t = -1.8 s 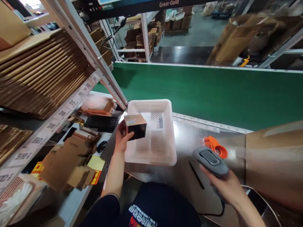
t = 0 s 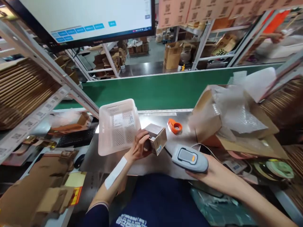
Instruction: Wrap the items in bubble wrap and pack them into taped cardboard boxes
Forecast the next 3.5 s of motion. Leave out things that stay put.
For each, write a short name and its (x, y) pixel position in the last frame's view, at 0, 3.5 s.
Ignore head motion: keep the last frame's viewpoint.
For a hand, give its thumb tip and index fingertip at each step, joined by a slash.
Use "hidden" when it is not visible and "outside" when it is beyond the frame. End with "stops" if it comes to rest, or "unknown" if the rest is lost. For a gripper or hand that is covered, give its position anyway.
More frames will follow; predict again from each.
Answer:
small black product box: (156, 139) (150, 135)
gray handheld barcode scanner: (190, 160) (196, 153)
left hand: (151, 149)/(148, 137) (200, 119)/(195, 114)
right hand: (185, 170)/(181, 161) (256, 129)/(250, 123)

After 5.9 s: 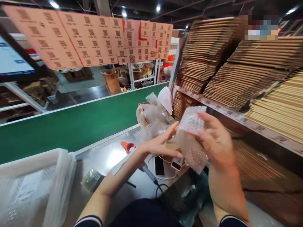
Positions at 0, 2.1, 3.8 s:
clear bubble wrap sheet: (193, 137) (88, 223) outside
left hand: (181, 152)/(182, 130) (78, 206)/(82, 198) outside

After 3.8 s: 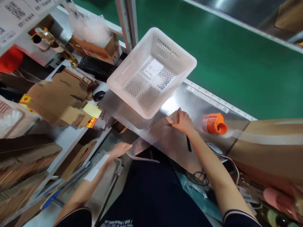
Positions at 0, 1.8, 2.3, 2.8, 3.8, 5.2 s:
small black product box: hidden (173, 122) (172, 122) (174, 122) (163, 131) (166, 124)
clear bubble wrap sheet: (152, 136) (158, 131) (157, 131) (158, 133) (159, 133) (154, 136)
left hand: (131, 145)/(129, 150) (171, 128)/(162, 117) (169, 130)/(164, 118) (172, 130)/(162, 117) (152, 136)/(158, 133) (166, 139)/(166, 131)
right hand: (171, 123)/(179, 108) (182, 114)/(180, 112) (183, 114)/(179, 111) unknown

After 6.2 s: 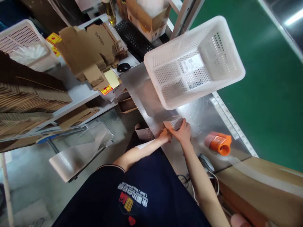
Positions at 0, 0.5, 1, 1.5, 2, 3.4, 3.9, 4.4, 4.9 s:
small black product box: (174, 125) (180, 121) (181, 120) (174, 123) (177, 121) (176, 125) (182, 127) (179, 118) (172, 117)
clear bubble wrap sheet: (159, 130) (166, 127) (164, 129) (160, 130) (163, 129) (177, 123) (182, 127) (179, 118) (172, 117)
left hand: (173, 136)/(171, 132) (161, 135)/(163, 133) (149, 136)/(147, 137) (150, 137)/(147, 137) (155, 134)/(152, 134) unknown
right hand: (170, 128)/(183, 118) (176, 124)/(190, 115) (176, 123)/(191, 115) (170, 126)/(177, 122) (171, 124)/(178, 120) (170, 127)/(177, 127) (181, 135)/(184, 132) unknown

